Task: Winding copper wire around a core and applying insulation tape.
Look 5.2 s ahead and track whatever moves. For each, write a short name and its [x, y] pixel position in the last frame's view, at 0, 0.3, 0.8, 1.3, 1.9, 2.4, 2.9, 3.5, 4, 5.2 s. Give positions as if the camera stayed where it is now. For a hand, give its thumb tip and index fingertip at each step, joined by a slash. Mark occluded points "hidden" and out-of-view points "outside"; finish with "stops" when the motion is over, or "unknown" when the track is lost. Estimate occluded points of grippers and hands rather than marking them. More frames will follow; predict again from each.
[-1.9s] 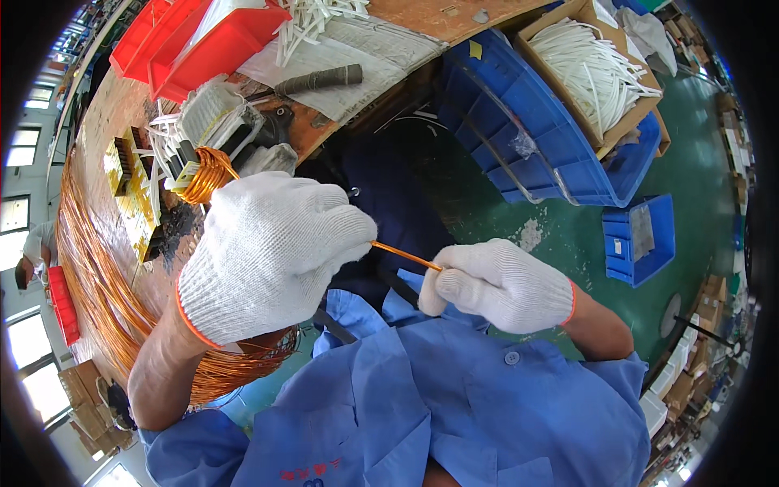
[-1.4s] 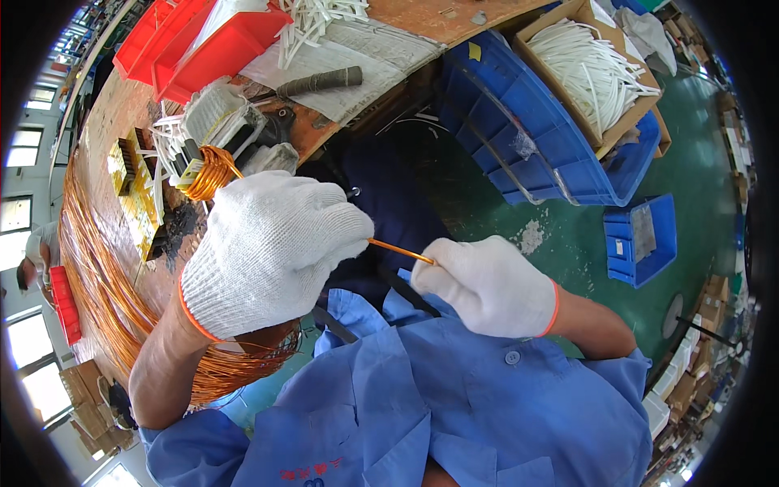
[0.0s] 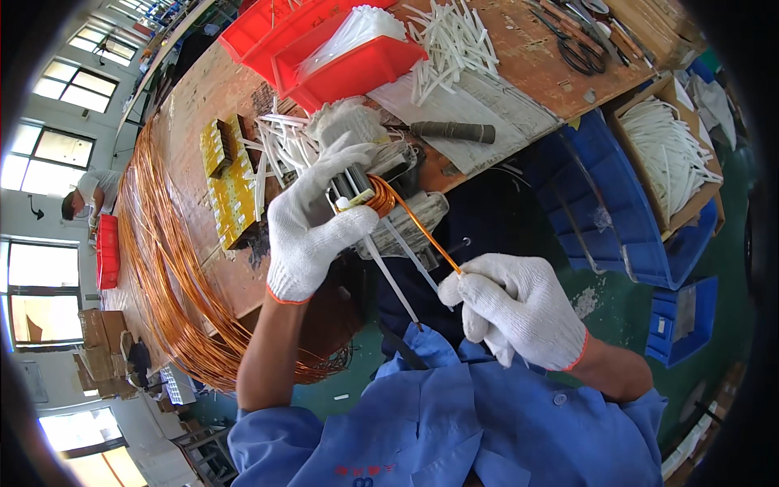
white insulating sleeve: [464, 276] [484, 296] [485, 300] [450, 253] [413, 279] [380, 208] [372, 212] [371, 218] [379, 216] [379, 218]
translucent cable tie: [411, 256] [411, 256] [411, 256] [411, 256] [411, 256] [411, 256] [411, 256] [385, 253] [374, 221] [360, 233]
left hand: [381, 227]/[361, 158] [396, 238]/[377, 166] [396, 230]/[382, 168] [396, 228]/[382, 165] [393, 221]/[378, 166] [366, 249]/[344, 182] [364, 236]/[344, 155] [364, 228]/[350, 161] [380, 229]/[359, 154] [383, 226]/[366, 152]
right hand: [462, 284]/[450, 300] [494, 303]/[474, 326] [443, 221]/[427, 252] [420, 210]/[410, 241] [394, 233]/[383, 256] [368, 252]/[386, 246] [438, 197]/[449, 192] [390, 289]/[384, 274] [383, 249]/[392, 256] [387, 248]/[387, 256]

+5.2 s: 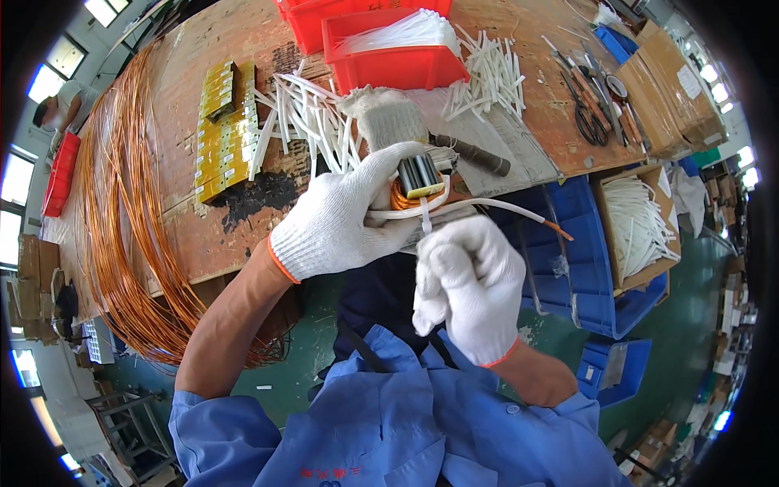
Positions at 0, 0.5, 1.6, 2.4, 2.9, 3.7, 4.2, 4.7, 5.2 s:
copper-wound core: [419, 183] [408, 182] [275, 154] outside hidden hidden hidden hidden hidden
translucent cable tie: [426, 222] [424, 234] [347, 286] hidden hidden hidden hidden hidden hidden
bare core with yellow end plates: [220, 110] [220, 110] [220, 110] [220, 110] [215, 96] [381, 138] [398, 171] [390, 169] [426, 168]
metal vise handle: [454, 266] [454, 266] [454, 266] [454, 266] [454, 266] [454, 266] [436, 270] [407, 274] [431, 255]
left hand: [409, 221]/[416, 146] [404, 234]/[389, 151] [293, 181]/[274, 119] [217, 199]/[206, 178] [223, 118]/[230, 83] [390, 150]/[383, 92] [412, 199]/[389, 148] [406, 193]/[380, 146] [441, 197]/[411, 146]
right hand: [434, 242]/[431, 251] [465, 244]/[448, 249] [342, 191]/[331, 209] outside [305, 67]/[295, 68] [380, 322]/[373, 280] [426, 270]/[429, 256] [439, 281]/[459, 240] [419, 273]/[423, 246]

